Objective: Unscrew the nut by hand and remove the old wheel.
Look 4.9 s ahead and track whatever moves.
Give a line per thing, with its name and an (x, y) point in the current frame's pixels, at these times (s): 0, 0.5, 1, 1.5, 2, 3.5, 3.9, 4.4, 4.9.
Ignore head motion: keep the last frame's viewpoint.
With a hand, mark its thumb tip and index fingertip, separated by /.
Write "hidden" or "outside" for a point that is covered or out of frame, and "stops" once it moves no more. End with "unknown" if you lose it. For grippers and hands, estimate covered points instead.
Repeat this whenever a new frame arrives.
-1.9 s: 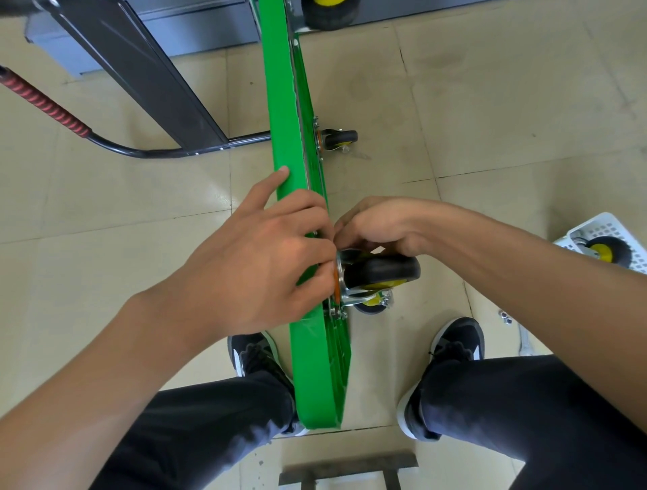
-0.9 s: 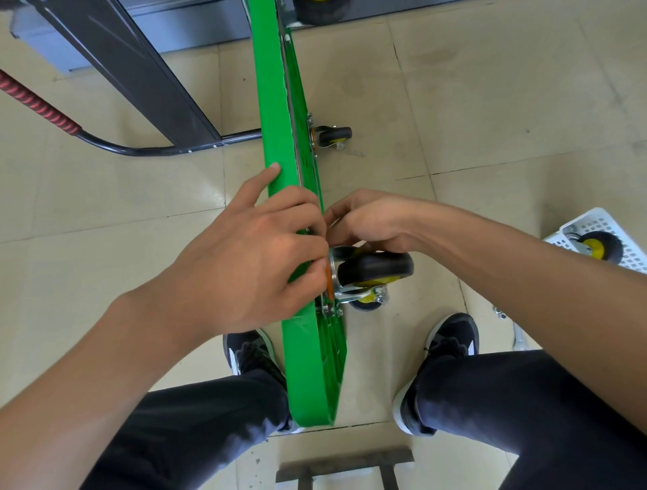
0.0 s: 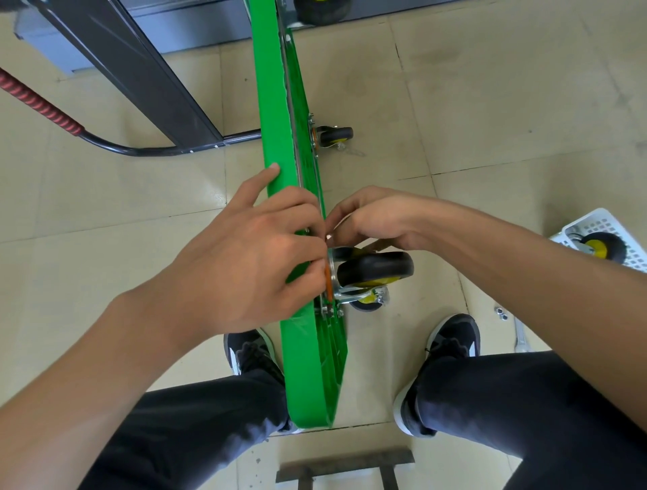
small silver nut: (330, 237) (344, 195) (490, 140) (586, 234) (498, 295) (492, 300) stops
left hand: (324, 257)/(312, 271) (335, 253)/(332, 259) (473, 225)/(469, 206) (549, 264)/(550, 245) (492, 280)/(495, 269) (430, 232)/(438, 204) (315, 279)/(323, 277) (321, 276)/(323, 283) (321, 274)/(321, 282)
right hand: (337, 247)/(323, 239) (346, 197)/(341, 194) (477, 152)/(478, 147) (575, 239)/(575, 233) (503, 296)/(498, 296) (526, 152)/(503, 156) (369, 289)/(364, 301) (332, 307)/(333, 326) (329, 317)/(327, 311)

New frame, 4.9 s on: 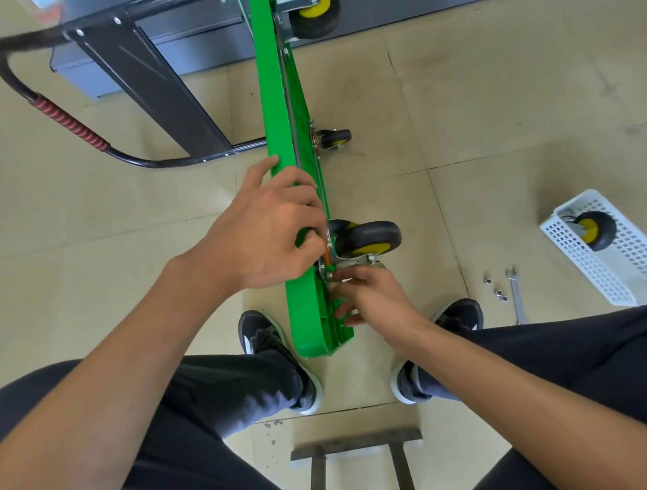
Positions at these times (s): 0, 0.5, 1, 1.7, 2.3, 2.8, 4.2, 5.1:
small silver nut: (330, 276) (328, 275) (328, 274) (328, 272) (339, 285) (416, 211) (513, 277) (505, 276)
left hand: (316, 231)/(317, 244) (315, 230)/(317, 243) (317, 230)/(318, 242) (317, 229)/(318, 241) (318, 227)/(320, 239) (363, 210)/(368, 210) (508, 249)/(514, 240) (520, 235)/(523, 221)
right hand: (328, 283)/(327, 278) (330, 277)/(325, 271) (328, 275)/(323, 273) (326, 274)/(330, 271) (339, 288)/(341, 282) (416, 213)/(421, 208) (515, 287)/(507, 282) (519, 240)/(511, 230)

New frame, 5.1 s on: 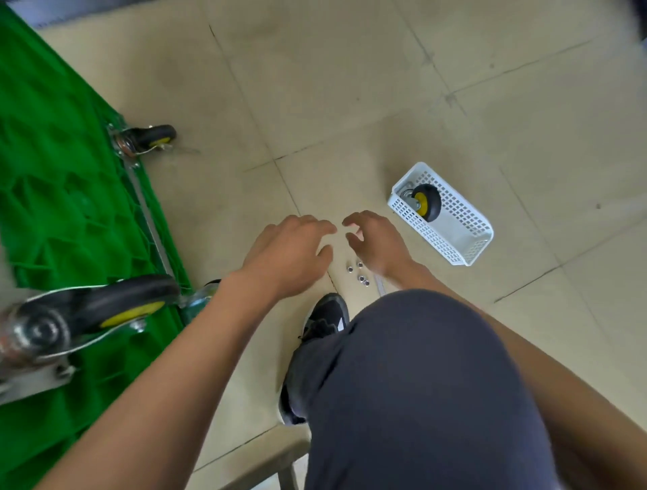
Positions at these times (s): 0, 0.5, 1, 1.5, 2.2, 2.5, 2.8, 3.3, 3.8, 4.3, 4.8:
black and yellow swivel caster wheel: (96, 313) (96, 313) (96, 306) (95, 315) (92, 314) (90, 315) (85, 310) (67, 285) (68, 192) (287, 155) (339, 171)
left hand: (327, 242)/(335, 223) (123, 219)/(145, 180) outside outside outside outside outside outside outside (240, 159)/(246, 117) (307, 187)/(314, 170)
right hand: (350, 234)/(344, 224) (195, 167)/(192, 146) (73, 344)/(46, 251) (64, 368)/(36, 291) (75, 351)/(40, 291) (74, 350)/(39, 289) (68, 347)/(35, 289) (63, 324)/(48, 281) (81, 237)/(57, 165) (301, 188)/(298, 149) (347, 185)/(355, 170)

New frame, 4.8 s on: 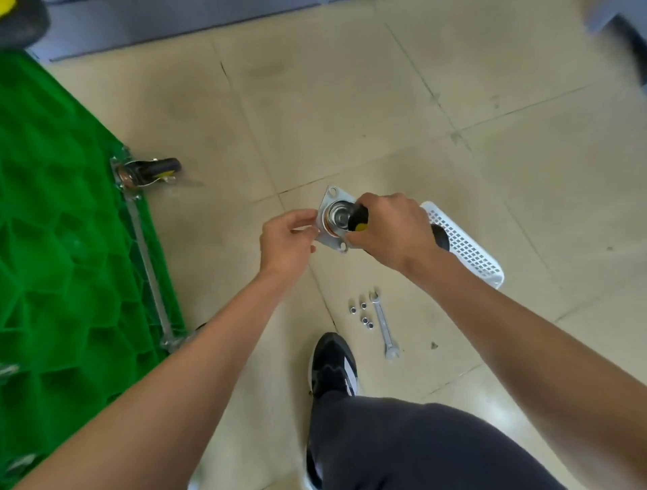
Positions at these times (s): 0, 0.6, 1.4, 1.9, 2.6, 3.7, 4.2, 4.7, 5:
black and yellow swivel caster wheel: (346, 218) (362, 241) (357, 249) (359, 248) (369, 265) stops
black and yellow swivel caster wheel: (440, 237) (440, 237) (440, 237) (440, 237) (429, 237) (433, 233) (426, 231) (439, 226) (432, 215)
left hand: (312, 232)/(319, 216) (337, 259)/(352, 247) (340, 271)/(353, 241) (339, 273)/(347, 244) (389, 252)/(405, 227) (401, 251)/(414, 228) (394, 256)/(407, 232) (386, 245)/(402, 238) (383, 218)/(390, 192)
right hand: (353, 233)/(362, 217) (366, 251)/(378, 248) (362, 254)/(367, 251) (358, 251)/(368, 242) (423, 240)/(442, 224) (432, 244)/(440, 228) (440, 243)/(434, 223) (444, 242)/(445, 221) (440, 234)/(439, 208)

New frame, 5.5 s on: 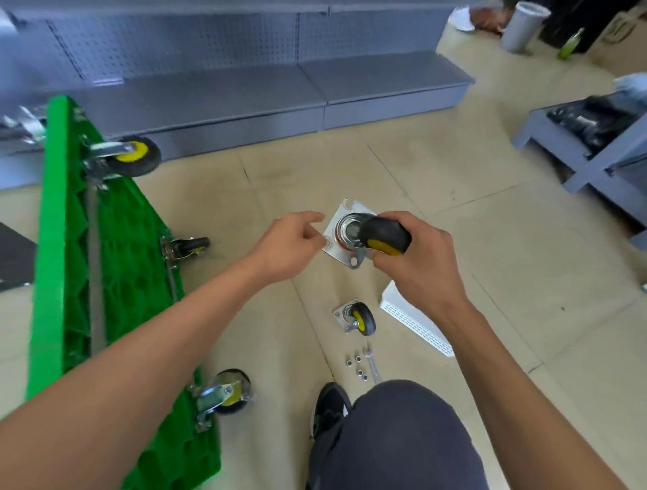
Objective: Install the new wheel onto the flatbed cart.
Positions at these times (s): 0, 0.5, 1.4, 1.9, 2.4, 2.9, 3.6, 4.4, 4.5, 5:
black and yellow swivel caster wheel: (368, 233) (249, 243) (145, 313) (146, 331) (143, 367) (144, 386) (136, 392) stops
left hand: (321, 238)/(323, 218) (200, 246)/(201, 269) (97, 309)/(96, 323) (103, 326)/(105, 341) (89, 358)/(91, 368) (62, 401)/(82, 397) (61, 404)/(79, 400) stops
right hand: (375, 255)/(373, 224) (267, 271)/(254, 220) (127, 345)/(144, 278) (121, 350)/(139, 289) (126, 399)/(132, 332) (132, 412)/(127, 350) (121, 416)/(113, 358) (115, 421)/(105, 361) (114, 422)/(104, 362) (114, 417)/(106, 357)

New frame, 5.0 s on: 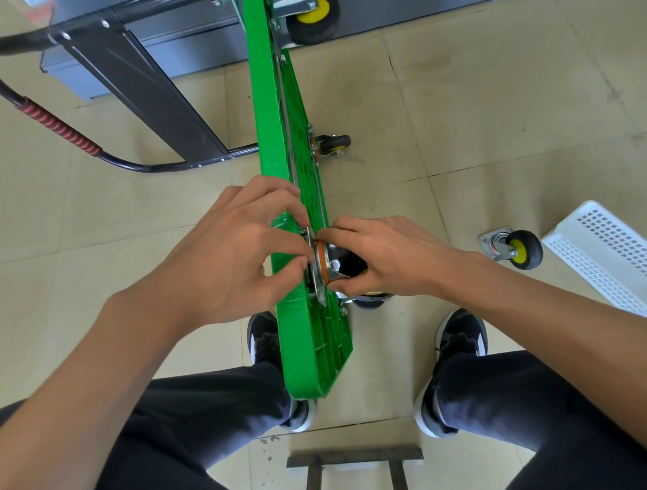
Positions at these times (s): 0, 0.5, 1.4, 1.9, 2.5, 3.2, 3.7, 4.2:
left hand: (305, 259)/(309, 261) (306, 258)/(308, 262) (305, 258)/(309, 262) (302, 258)/(307, 265) (311, 267)/(309, 279) (316, 269)/(309, 277) stops

